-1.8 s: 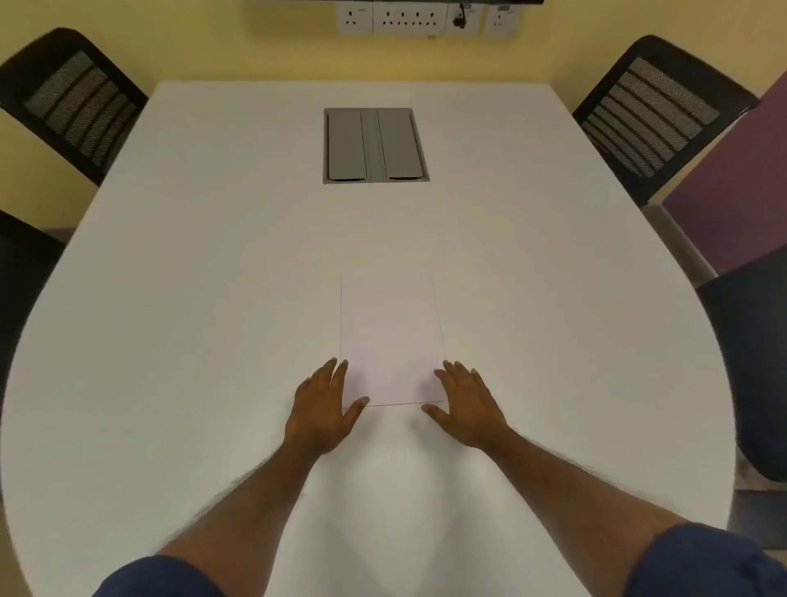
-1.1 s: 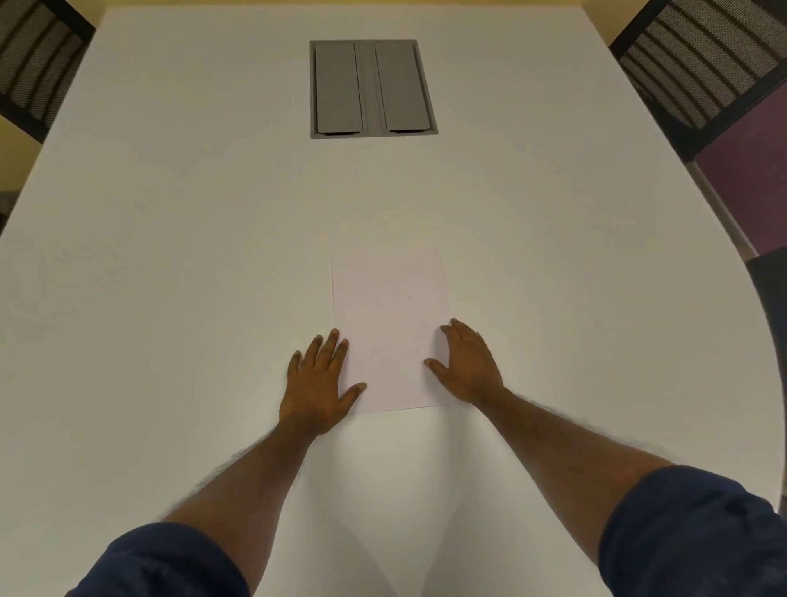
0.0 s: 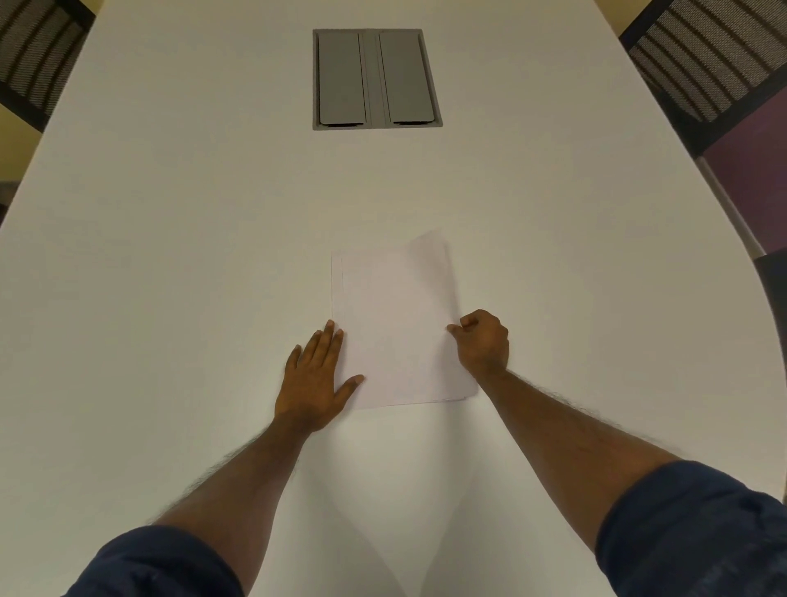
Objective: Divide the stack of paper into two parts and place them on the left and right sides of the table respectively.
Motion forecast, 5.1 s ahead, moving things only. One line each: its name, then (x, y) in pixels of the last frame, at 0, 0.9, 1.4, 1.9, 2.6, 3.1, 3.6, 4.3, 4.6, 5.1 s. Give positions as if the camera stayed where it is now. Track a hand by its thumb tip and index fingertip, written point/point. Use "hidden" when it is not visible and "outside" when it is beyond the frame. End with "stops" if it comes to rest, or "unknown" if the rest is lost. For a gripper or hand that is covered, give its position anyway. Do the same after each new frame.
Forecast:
white paper sheet: (397, 322) (466, 327) (584, 367) (626, 405) (679, 371) (677, 367) (641, 343) stops
left hand: (357, 374)/(335, 331) (397, 332)/(396, 339) (496, 365)/(495, 398) (541, 408)/(547, 447) (625, 390)/(626, 406) (581, 366)/(575, 362) (574, 381)/(588, 386) (616, 396)/(589, 352) (586, 400)/(568, 350) (432, 452)/(413, 389)
right hand: (451, 326)/(460, 327) (537, 340)/(546, 341) (683, 389)/(691, 387) (752, 424)/(750, 434) (773, 420)/(777, 407) (775, 369)/(770, 364) (709, 370)/(716, 338) (700, 387)/(712, 346) (693, 393)/(704, 346) (606, 443)/(632, 385)

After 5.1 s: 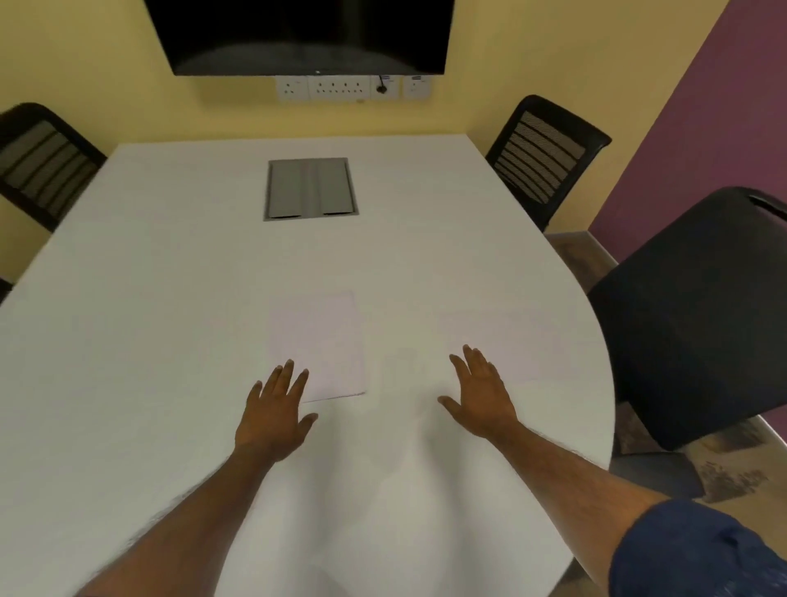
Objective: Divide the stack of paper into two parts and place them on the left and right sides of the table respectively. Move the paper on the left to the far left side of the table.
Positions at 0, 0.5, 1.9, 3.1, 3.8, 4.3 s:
white paper sheet: (316, 345) (316, 345) (309, 348) (214, 356) (98, 372) (68, 365)
left hand: (315, 411)/(302, 368) (258, 433)/(244, 390) (263, 372)/(261, 339) (139, 338)/(156, 357) (35, 338)/(33, 358) (38, 320)/(43, 323)
right hand: (441, 394)/(456, 353) (376, 418)/(389, 372) (337, 340)/(355, 334) (257, 358)/(260, 361) (147, 378)/(149, 387) (84, 378)/(87, 390)

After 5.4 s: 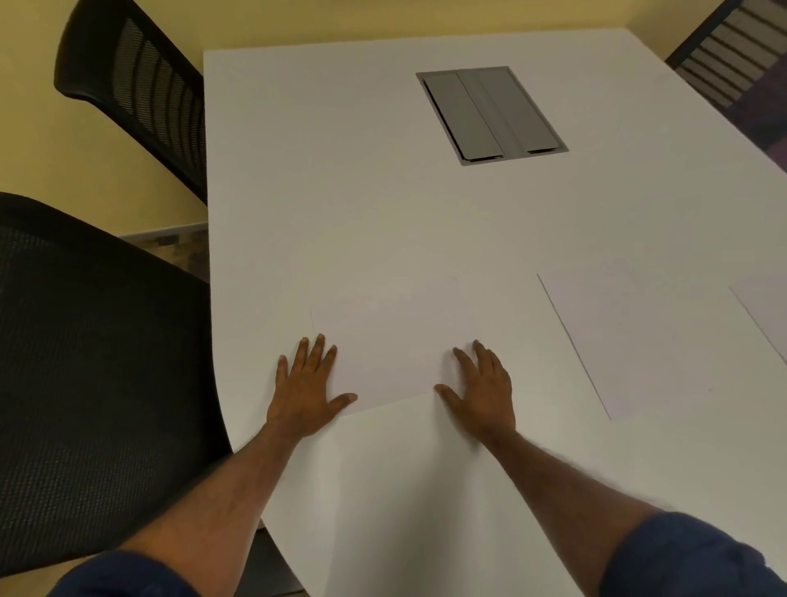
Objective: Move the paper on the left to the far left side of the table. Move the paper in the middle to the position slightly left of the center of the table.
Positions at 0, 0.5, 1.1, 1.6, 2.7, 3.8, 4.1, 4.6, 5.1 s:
white paper sheet: (619, 336) (619, 336) (619, 336) (619, 336) (619, 336) (628, 334) (631, 331) (687, 368) (728, 468)
left hand: (354, 390)/(330, 343) (352, 383)/(329, 336) (465, 426)/(427, 368) (670, 493)/(592, 414) (621, 367)/(570, 337) (590, 332)/(579, 339) (602, 330)/(593, 334) (649, 369)/(639, 381) (653, 467)/(661, 501)
right hand: (441, 385)/(459, 351) (464, 380)/(486, 342) (593, 449)/(610, 410) (738, 469)/(741, 412) (680, 365)/(673, 326) (662, 345)/(659, 311) (693, 335)/(700, 311) (741, 360)/(738, 343) outside

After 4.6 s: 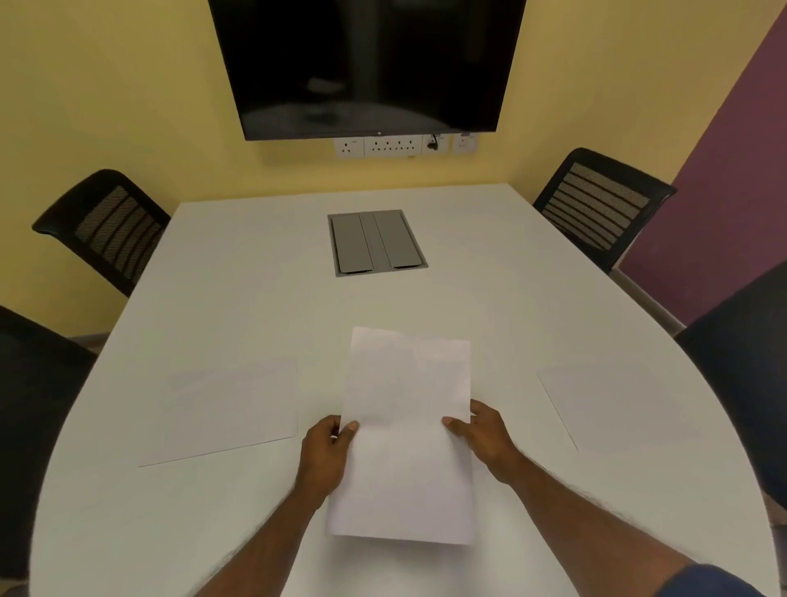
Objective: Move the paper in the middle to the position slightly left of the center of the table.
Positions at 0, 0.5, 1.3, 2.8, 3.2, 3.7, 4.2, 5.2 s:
white paper sheet: (406, 427) (372, 505) outside outside outside outside (5, 226) (177, 205)
left hand: (353, 423)/(354, 435) (292, 491)/(286, 520) outside outside outside outside (7, 185)/(14, 203) (185, 183)/(180, 192)
right hand: (443, 420)/(445, 406) (417, 501)/(421, 489) outside outside outside outside outside (161, 221)/(161, 223)

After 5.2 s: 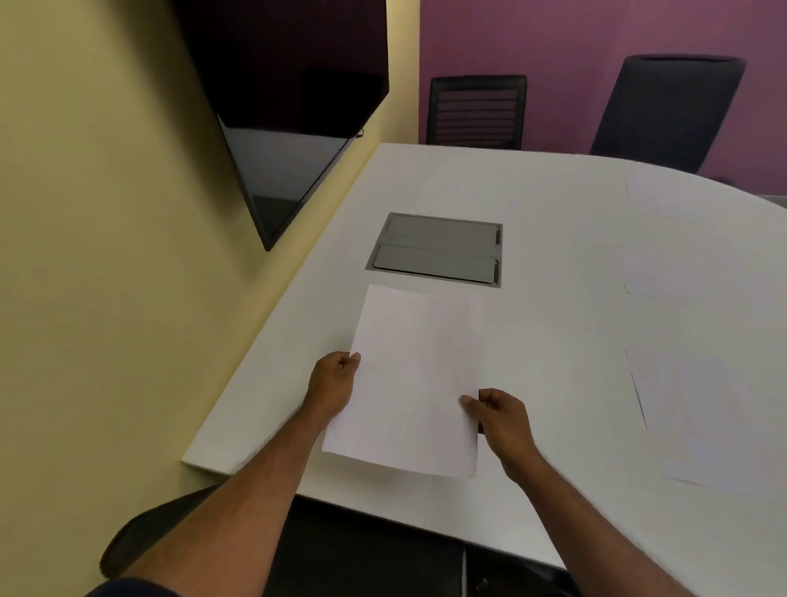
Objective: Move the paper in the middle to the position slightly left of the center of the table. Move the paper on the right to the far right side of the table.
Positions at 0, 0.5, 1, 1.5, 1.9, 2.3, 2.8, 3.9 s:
white paper sheet: (412, 375) (391, 366) (386, 376) stops
left hand: (355, 354)/(357, 372) (333, 371)/(335, 372) (335, 388)/(334, 385) (347, 409)/(350, 379) (354, 413)/(355, 375) (425, 435)/(425, 376) (749, 562)/(723, 436) outside
right hand: (464, 400)/(461, 403) (428, 382)/(428, 386) (409, 402)/(431, 377) (406, 413)/(425, 382) (426, 427)/(449, 391) (496, 470)/(524, 420) outside unknown

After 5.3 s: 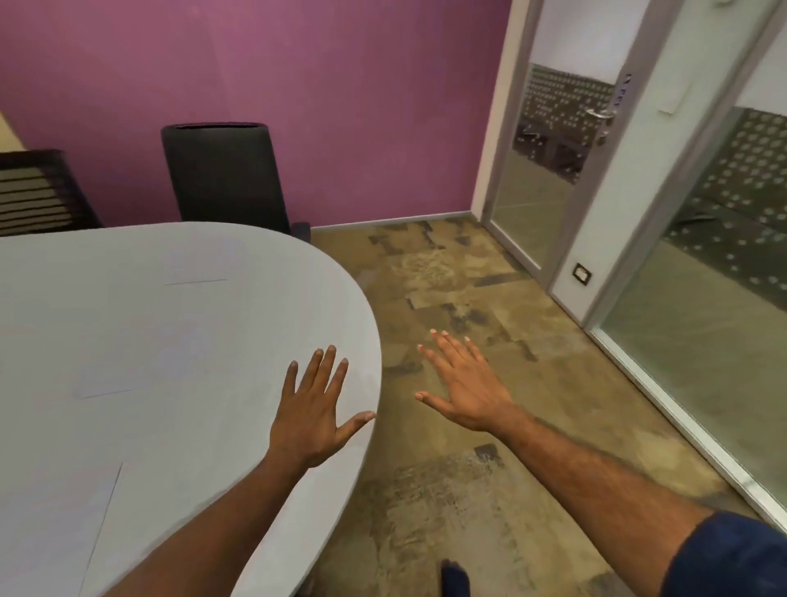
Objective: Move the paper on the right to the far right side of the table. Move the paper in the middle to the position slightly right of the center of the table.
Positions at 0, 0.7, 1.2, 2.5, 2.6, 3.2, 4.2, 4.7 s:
white paper sheet: (145, 358) (145, 358) (145, 358) (145, 358) (145, 358) (158, 354) (179, 306) (226, 238)
left hand: (368, 411)/(341, 364) (333, 324)/(286, 305) (290, 309)/(243, 308) (186, 366)/(144, 378) (181, 364)/(136, 380) (183, 366)/(134, 383) (167, 329)/(161, 356) (201, 267)/(211, 268)
right hand: (416, 390)/(422, 343) (351, 299)/(338, 274) (303, 276)/(291, 257) (195, 324)/(172, 314) (187, 326)/(166, 315) (166, 336)/(170, 327) (205, 286)/(203, 288) (253, 232)/(249, 232)

